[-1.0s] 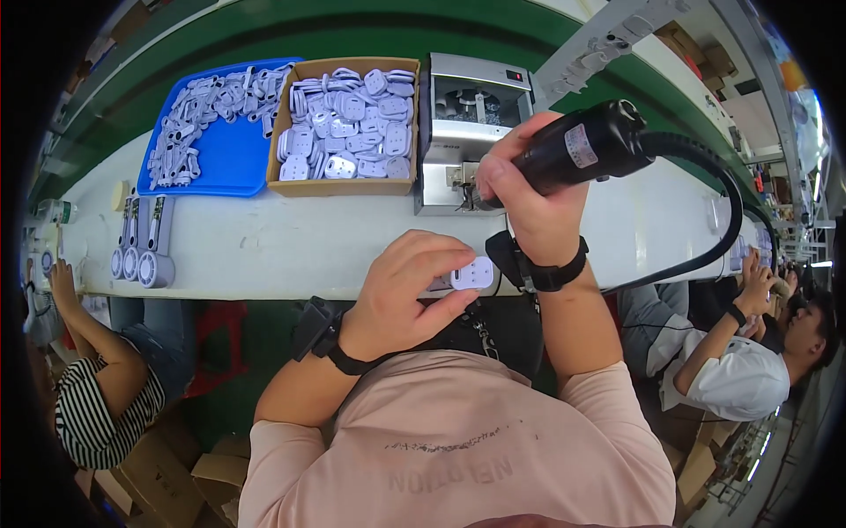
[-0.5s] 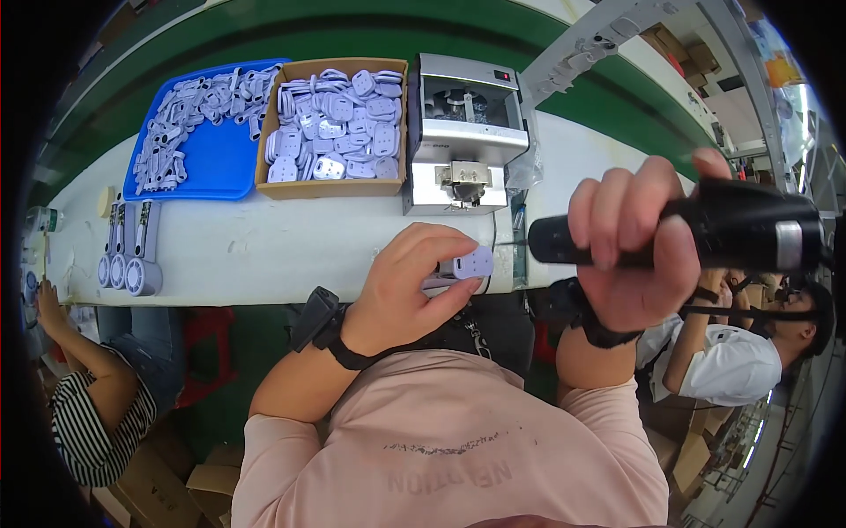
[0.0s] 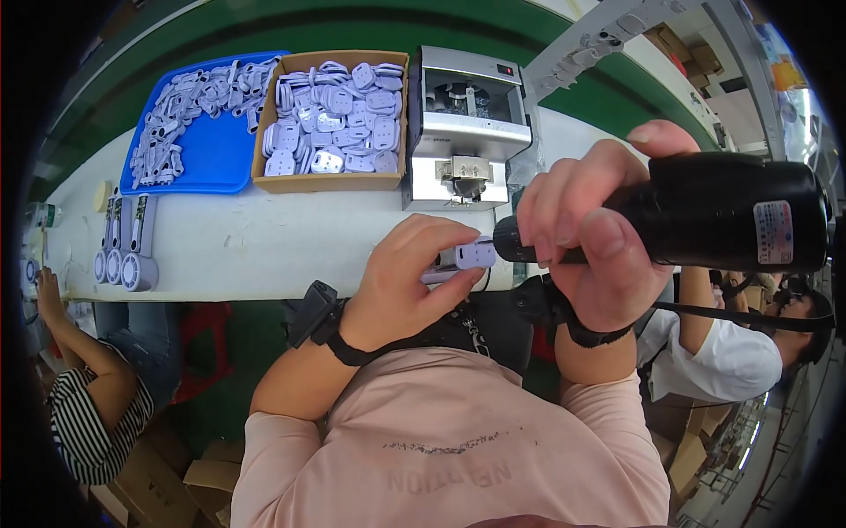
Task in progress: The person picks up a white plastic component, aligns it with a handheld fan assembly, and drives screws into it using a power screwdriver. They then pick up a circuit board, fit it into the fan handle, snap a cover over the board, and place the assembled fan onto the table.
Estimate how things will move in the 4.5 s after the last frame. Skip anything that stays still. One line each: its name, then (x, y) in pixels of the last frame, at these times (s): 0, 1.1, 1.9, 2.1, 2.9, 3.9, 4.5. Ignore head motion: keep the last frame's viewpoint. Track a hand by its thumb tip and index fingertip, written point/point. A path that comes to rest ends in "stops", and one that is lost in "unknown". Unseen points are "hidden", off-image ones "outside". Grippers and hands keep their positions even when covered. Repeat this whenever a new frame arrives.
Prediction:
black power screwdriver: (668, 218) (596, 119) (651, 203) (651, 201) (665, 196) (709, 247) (729, 274)
left hand: (474, 274)/(476, 237) (473, 291)/(474, 248) (474, 282)/(484, 246) stops
right hand: (608, 226)/(642, 100) (532, 134)/(566, 87) (634, 261)/(660, 156) (638, 252)/(667, 150) (613, 253)/(650, 171) (658, 253)/(685, 167) (611, 245)/(651, 168)

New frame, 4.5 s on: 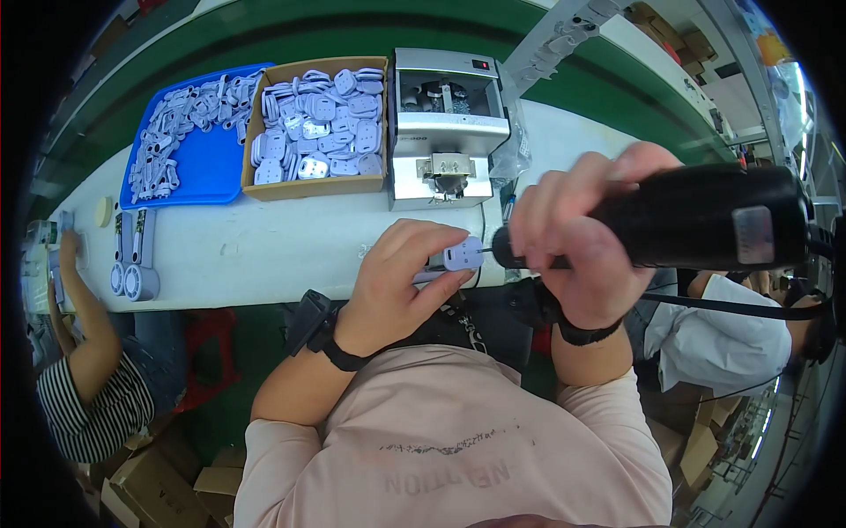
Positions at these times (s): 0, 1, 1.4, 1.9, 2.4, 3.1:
black power screwdriver: (654, 224) (558, 209) stops
white handheld fan assembly: (430, 271) (417, 261) (404, 260) (404, 260) (412, 257) (411, 258)
white plastic cover piece: hidden hidden hidden (336, 134) (310, 136) (330, 230)
left hand: (463, 274)/(463, 236) (418, 280)/(437, 239) (320, 129)/(319, 104) (331, 154)/(329, 144) (315, 155)/(308, 132) (309, 238)/(312, 219)
right hand: (573, 227)/(612, 142) (544, 192)/(556, 182) (554, 219)/(576, 199) (539, 242)/(553, 210) (460, 270)/(455, 241) (469, 271)/(467, 240)

